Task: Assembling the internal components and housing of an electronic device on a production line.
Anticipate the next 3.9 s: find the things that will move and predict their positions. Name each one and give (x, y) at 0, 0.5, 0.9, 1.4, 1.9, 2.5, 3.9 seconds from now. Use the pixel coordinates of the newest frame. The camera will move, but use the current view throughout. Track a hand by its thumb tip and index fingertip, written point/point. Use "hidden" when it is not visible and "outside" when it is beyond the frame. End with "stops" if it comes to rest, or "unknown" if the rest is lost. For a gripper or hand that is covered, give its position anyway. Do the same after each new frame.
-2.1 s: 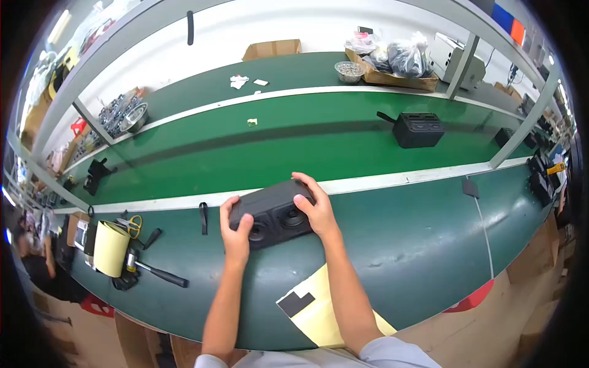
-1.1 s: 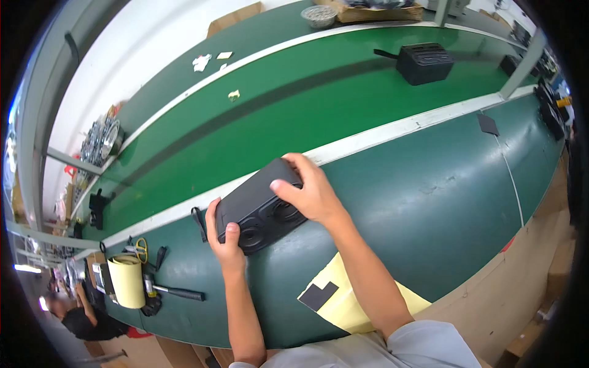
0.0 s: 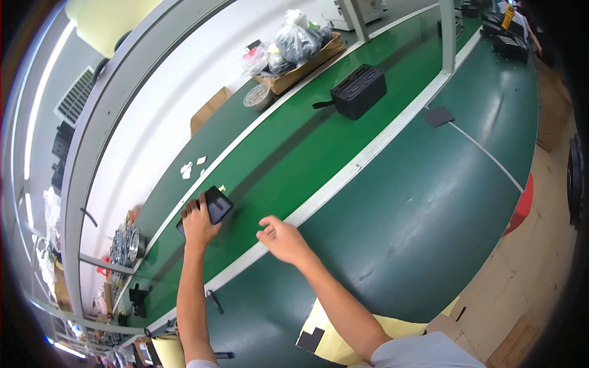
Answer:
assembled black speaker with strap: (208, 210) (225, 211) (223, 214) (223, 229) stops
yellow backing sheet: (354, 336) (354, 336) (354, 336) (363, 335) (361, 325) (330, 313) (320, 315)
left hand: (217, 222)/(198, 192) (242, 225)/(220, 203) (247, 243)/(231, 218) (325, 338)/(327, 324) (316, 322)/(319, 309) (273, 304)/(256, 293) (280, 310)/(269, 297)
right hand: (257, 234)/(263, 224) (261, 233)/(264, 230) (267, 226)/(267, 226) (265, 215)/(264, 217) (289, 305)/(277, 283) (298, 310)/(278, 291) (237, 282)/(247, 275)

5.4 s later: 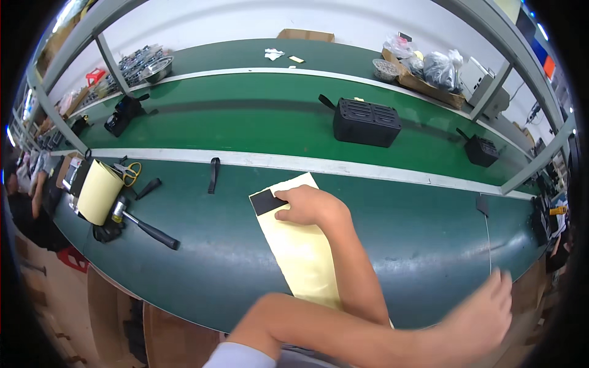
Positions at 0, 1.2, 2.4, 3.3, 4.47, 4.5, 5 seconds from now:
small black adhesive pad: (280, 200) (280, 200) (280, 200) (275, 205) (279, 211) stops
left hand: (481, 324)/(488, 305) (442, 341)/(444, 335) (439, 338)/(444, 324) (439, 337)/(443, 325) (435, 342)/(438, 329) (435, 342)/(438, 329) unknown
right hand: (280, 216)/(277, 196) (286, 210)/(284, 197) (289, 204)/(285, 197) (284, 208)/(277, 202) (273, 206)/(286, 207) (274, 208)/(286, 208) (281, 216)/(287, 210)

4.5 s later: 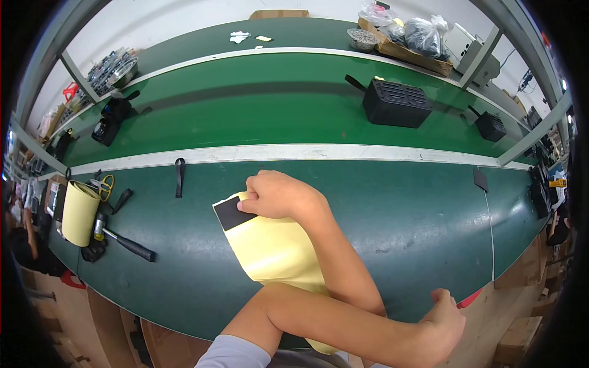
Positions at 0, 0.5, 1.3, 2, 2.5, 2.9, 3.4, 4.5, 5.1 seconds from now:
small black adhesive pad: (248, 211) (249, 214) (253, 209) (250, 201) (256, 200) (254, 204) (256, 207) stops
right hand: (246, 206)/(260, 204) (254, 214)/(261, 207) (263, 207)/(265, 203) (242, 181)/(262, 199) (258, 205)/(268, 199) (258, 208)/(268, 199) (261, 209)/(270, 201) (257, 209)/(261, 203) (257, 218)/(249, 195)

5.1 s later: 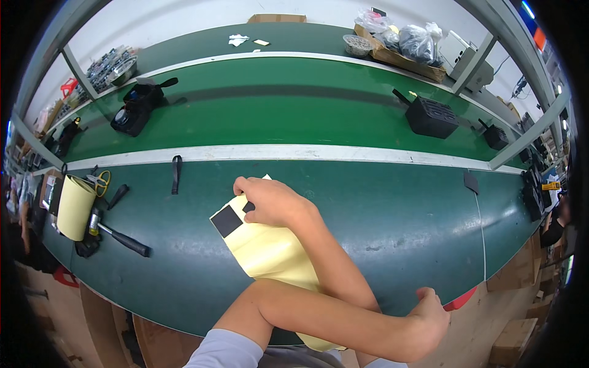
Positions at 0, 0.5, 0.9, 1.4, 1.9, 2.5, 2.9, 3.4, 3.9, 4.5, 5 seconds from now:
small black adhesive pad: (248, 207) (250, 205) (250, 203) (253, 190) (259, 186) (266, 186) (278, 191) (266, 199) (255, 205) (251, 204) (260, 204)
black speaker rear housing with blue battery: (144, 97) (144, 97) (144, 97) (144, 97) (144, 97) (144, 97) (144, 97) (144, 97) (144, 97) (144, 97) (184, 81)
black speaker front housing with driver: (130, 120) (130, 120) (130, 120) (130, 120) (130, 120) (130, 120) (130, 120) (130, 120) (130, 120) (130, 120) (172, 108)
left hand: (401, 339)/(418, 324) (403, 338)/(416, 325) (401, 339)/(416, 326) (403, 339)/(417, 327) (404, 339)/(417, 327) (408, 334)/(420, 320) (406, 336)/(418, 322) (405, 335)/(419, 319) (407, 331)/(420, 316) (158, 85)/(161, 75) (164, 96)/(169, 89)
right hand: (251, 216)/(243, 193) (254, 213)/(248, 193) (254, 206)/(253, 190) (259, 210)/(249, 179) (260, 214)/(251, 182) (266, 193)/(261, 170) (276, 186)/(273, 168) (248, 184)/(246, 180) (238, 185)/(242, 188) (236, 184)/(240, 188) (242, 184)/(245, 188)

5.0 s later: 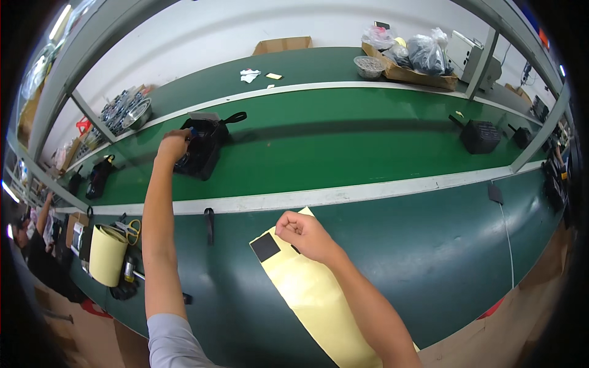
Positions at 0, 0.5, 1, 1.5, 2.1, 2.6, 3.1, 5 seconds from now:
small black adhesive pad: (295, 249) (294, 250) (288, 247) (276, 239) (244, 281) (248, 295) (246, 290) hidden
black speaker rear housing with blue battery: (204, 133) (211, 133) (204, 137) (158, 266) (197, 294) (194, 295) outside (201, 302)
black speaker front housing with driver: (196, 161) (198, 159) (204, 171) (199, 260) (238, 280) (238, 280) (238, 280) (243, 262)
left hand: (185, 142)/(188, 134) (188, 151)/(190, 145) (189, 162)/(187, 152) (183, 267)/(171, 272) (221, 291)/(215, 298) (222, 307)/(212, 298) unknown
right hand: (277, 232)/(280, 235) (277, 231)/(281, 235) (274, 230)/(277, 234) (270, 233)/(272, 230) (245, 276)/(243, 268) (247, 289)/(241, 267) (249, 292)/(243, 264) (236, 254)/(233, 242)

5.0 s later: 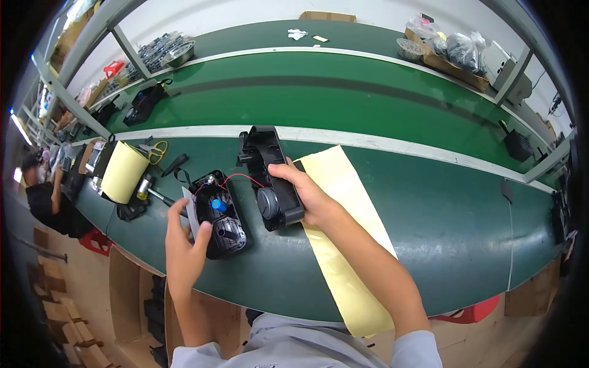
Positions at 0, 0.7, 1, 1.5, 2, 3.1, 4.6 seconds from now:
black speaker rear housing with blue battery: (217, 216) (236, 218) (241, 222) (251, 220) (236, 223) (235, 228) (226, 220)
black speaker front housing with driver: (272, 178) (262, 179) (255, 190) (242, 195) (235, 203) (227, 208) (225, 199)
left hand: (208, 222)/(184, 197) (218, 214)/(208, 190) (222, 206)/(232, 185) (225, 204)/(237, 196) (211, 213)/(200, 198) (220, 214)/(198, 201) (206, 164)/(211, 167)
right hand: (270, 165)/(265, 161) (257, 173)/(256, 152) (252, 182)/(249, 169) (229, 199)/(246, 155) (220, 212)/(232, 162) (223, 232)/(219, 181) (228, 227)/(211, 192)

